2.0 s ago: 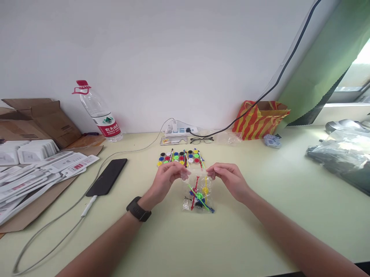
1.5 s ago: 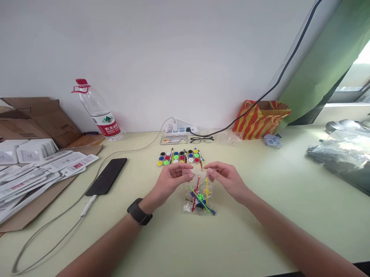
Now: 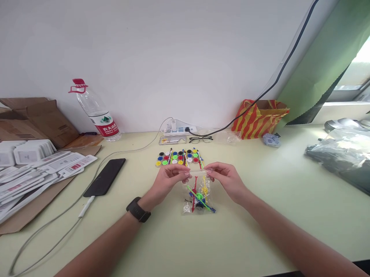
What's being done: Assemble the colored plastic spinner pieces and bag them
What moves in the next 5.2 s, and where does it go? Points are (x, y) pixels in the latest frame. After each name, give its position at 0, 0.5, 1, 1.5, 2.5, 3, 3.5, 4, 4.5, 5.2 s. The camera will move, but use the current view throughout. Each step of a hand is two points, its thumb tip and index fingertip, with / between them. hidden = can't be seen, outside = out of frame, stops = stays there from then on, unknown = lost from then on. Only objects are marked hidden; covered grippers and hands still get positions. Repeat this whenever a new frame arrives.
clear bag of spinner pieces: (198, 195) (197, 193) (199, 195) (198, 191) (199, 202) (199, 200) (202, 202) (200, 197) (202, 189) (253, 149)
left hand: (190, 174)/(190, 170) (189, 173)/(191, 171) (192, 176)/(192, 175) (188, 174)/(189, 172) (196, 182)/(193, 185) (193, 179)/(190, 183) (197, 181)/(194, 185) (192, 178)/(187, 182) (192, 174)/(189, 176) (191, 172)/(196, 183)
right hand: (207, 172)/(204, 170) (210, 171)/(206, 172) (204, 174)/(202, 173) (210, 173)/(204, 173) (205, 183)/(208, 188) (210, 181)/(218, 184) (203, 181)/(210, 187) (209, 177)/(212, 182) (211, 169)/(210, 172) (264, 144)/(264, 144)

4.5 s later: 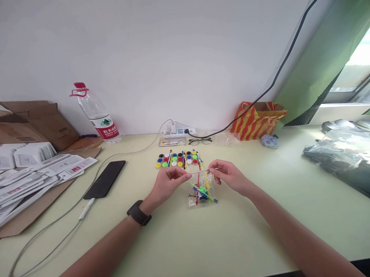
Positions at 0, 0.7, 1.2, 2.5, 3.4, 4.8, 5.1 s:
clear bag of spinner pieces: (201, 190) (252, 151) (254, 152) (257, 155) stops
red spinner disc: (195, 162) (195, 162) (195, 162) (195, 162) hidden (211, 192) (212, 193)
white spinner disc: (190, 162) (190, 162) (190, 162) (190, 162) hidden (201, 198) (201, 197)
blue spinner disc: (189, 158) (189, 158) (189, 158) (189, 158) hidden (192, 187) (192, 187)
black spinner disc: (188, 153) (188, 153) (188, 153) (188, 153) hidden (198, 183) (199, 189)
green spinner arrow: hidden hidden hidden hidden hidden (210, 180) (213, 169)
red spinner arrow: (199, 165) (199, 165) (199, 165) (199, 165) hidden (220, 193) (217, 183)
blue spinner arrow: hidden hidden hidden hidden hidden (204, 174) (205, 164)
yellow spinner arrow: hidden hidden hidden hidden hidden (217, 183) (217, 171)
left hand: (192, 176)/(189, 178) (191, 173)/(196, 184) (192, 175)/(196, 186) (195, 183)/(196, 192) (195, 186)/(193, 194) (205, 205)/(206, 178) (206, 210)/(209, 189)
right hand: (210, 170)/(210, 174) (263, 146)/(263, 146) (266, 158)/(265, 154) (211, 176)/(202, 164) (192, 158)/(188, 154) (215, 193)/(208, 170) (217, 179)/(212, 167)

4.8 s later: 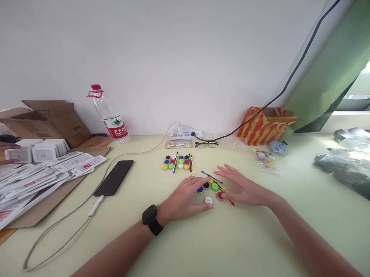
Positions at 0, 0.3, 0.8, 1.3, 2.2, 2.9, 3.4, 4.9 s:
green spinner disc: (215, 186) (215, 186) (215, 186) (215, 186) (215, 186) (213, 190) (208, 191) (208, 187)
red spinner disc: (220, 195) (222, 197) (222, 197) (222, 197) (234, 180) (239, 174) stops
white spinner disc: (209, 201) (208, 200) (208, 201) (208, 199) (202, 185) (209, 169) stops
blue spinner disc: (200, 189) (200, 189) (199, 189) hidden hidden (198, 176) (199, 176) (203, 171)
black spinner disc: (206, 185) (207, 192) (207, 192) (208, 192) (206, 182) (208, 179) (213, 172) (216, 172)
yellow spinner disc: (211, 182) (211, 182) (211, 182) (208, 178) (212, 176) (212, 176) (220, 169) (222, 169)
green spinner arrow: (217, 184) (220, 173) (223, 175) hidden hidden (220, 191) hidden (198, 190)
red spinner arrow: (228, 198) (224, 187) (220, 171) (223, 167) (230, 168) stops
blue spinner arrow: (211, 177) (212, 167) (209, 164) (225, 159) stops
yellow spinner arrow: (224, 187) (224, 175) (227, 177) hidden hidden (244, 171) stops
left hand: (213, 209)/(214, 181) (213, 214)/(217, 192) (215, 220)/(221, 201) (213, 209)/(218, 191) (200, 187)/(207, 184) (206, 197)/(214, 186) (207, 196)/(205, 195) (211, 193)/(210, 188)
right hand: (223, 197)/(215, 174) (224, 183)/(219, 170) (223, 179)/(217, 168) (230, 172)/(228, 173) (225, 180)/(224, 173) (218, 196)/(210, 189) (221, 184)/(214, 172) (213, 191)/(204, 182)

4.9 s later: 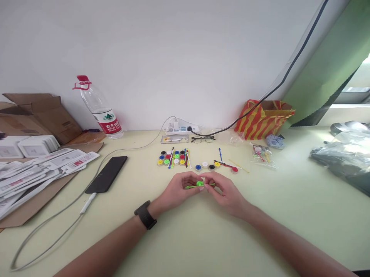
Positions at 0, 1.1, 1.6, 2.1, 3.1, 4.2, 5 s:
green spinner arrow: (193, 186) (202, 187) (203, 181) (205, 184) (204, 183) (203, 185) (204, 188)
left hand: (206, 189)/(205, 184) (201, 184)/(202, 178) (200, 182)/(200, 177) (202, 185)/(201, 181) stops
right hand: (208, 187)/(199, 178) (214, 178)/(209, 172) (222, 174)/(213, 164) (209, 187)/(214, 187) (222, 174)/(220, 175) (218, 178)/(217, 177) (217, 179)/(215, 176)

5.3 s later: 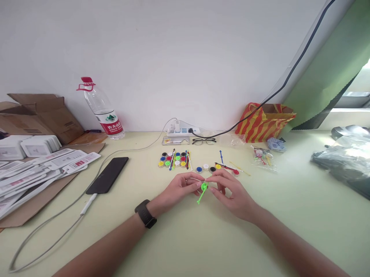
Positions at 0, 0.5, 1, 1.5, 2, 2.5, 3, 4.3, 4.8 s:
green spinner disc: (204, 186) (204, 192) (202, 193) (202, 193) (202, 193) (202, 193) (193, 188) (184, 174) (184, 174)
red spinner disc: (236, 172) (236, 172) (236, 172) (236, 172) (236, 172) (236, 172) (236, 172) (205, 196) (201, 187)
green spinner arrow: (202, 193) (209, 190) (202, 191) (202, 192) (205, 193) (205, 193) (198, 190) (185, 174) (185, 174)
red spinner arrow: (228, 168) (228, 168) (228, 168) (228, 168) (230, 168) (230, 168) (230, 169) (218, 185) (212, 178)
left hand: (203, 184)/(206, 182) (203, 191)/(203, 185) (205, 198)/(202, 195) (203, 196)/(203, 186) (201, 187)/(200, 183) (202, 198)/(206, 195) (194, 192)/(197, 191) (207, 200)/(211, 199) (208, 194)/(206, 188)
right hand: (213, 189)/(206, 184) (209, 192)/(207, 194) (206, 195)/(207, 198) (224, 171)/(222, 172) (232, 169)/(231, 169) (232, 169)/(228, 170) (229, 170)/(229, 174) (219, 181)/(221, 185) (214, 181)/(212, 184)

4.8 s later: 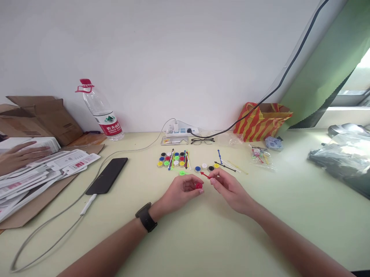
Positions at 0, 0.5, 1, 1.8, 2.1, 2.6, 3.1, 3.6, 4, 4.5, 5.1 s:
red spinner arrow: (209, 177) (204, 184) (204, 185) (205, 186) (206, 186) (203, 183) (203, 181) (205, 184) (205, 186) (204, 183) (201, 177)
left hand: (206, 192)/(204, 187) (206, 190)/(208, 186) (204, 191)/(208, 186) (205, 191)/(206, 190) (206, 192)/(207, 185) (201, 184)/(202, 180) (201, 181)/(201, 181) (203, 186)/(203, 184) (203, 187)/(204, 185) (202, 184)/(203, 183) (200, 180)/(202, 176)
right hand: (212, 179)/(210, 183) (208, 187)/(203, 186) (209, 189)/(204, 188) (210, 188)/(205, 189) (209, 188)/(207, 192) (216, 180)/(210, 180) (221, 177)/(211, 170) (209, 187)/(212, 187) (209, 186)/(211, 186) (218, 179)/(213, 175) (219, 174)/(219, 172)

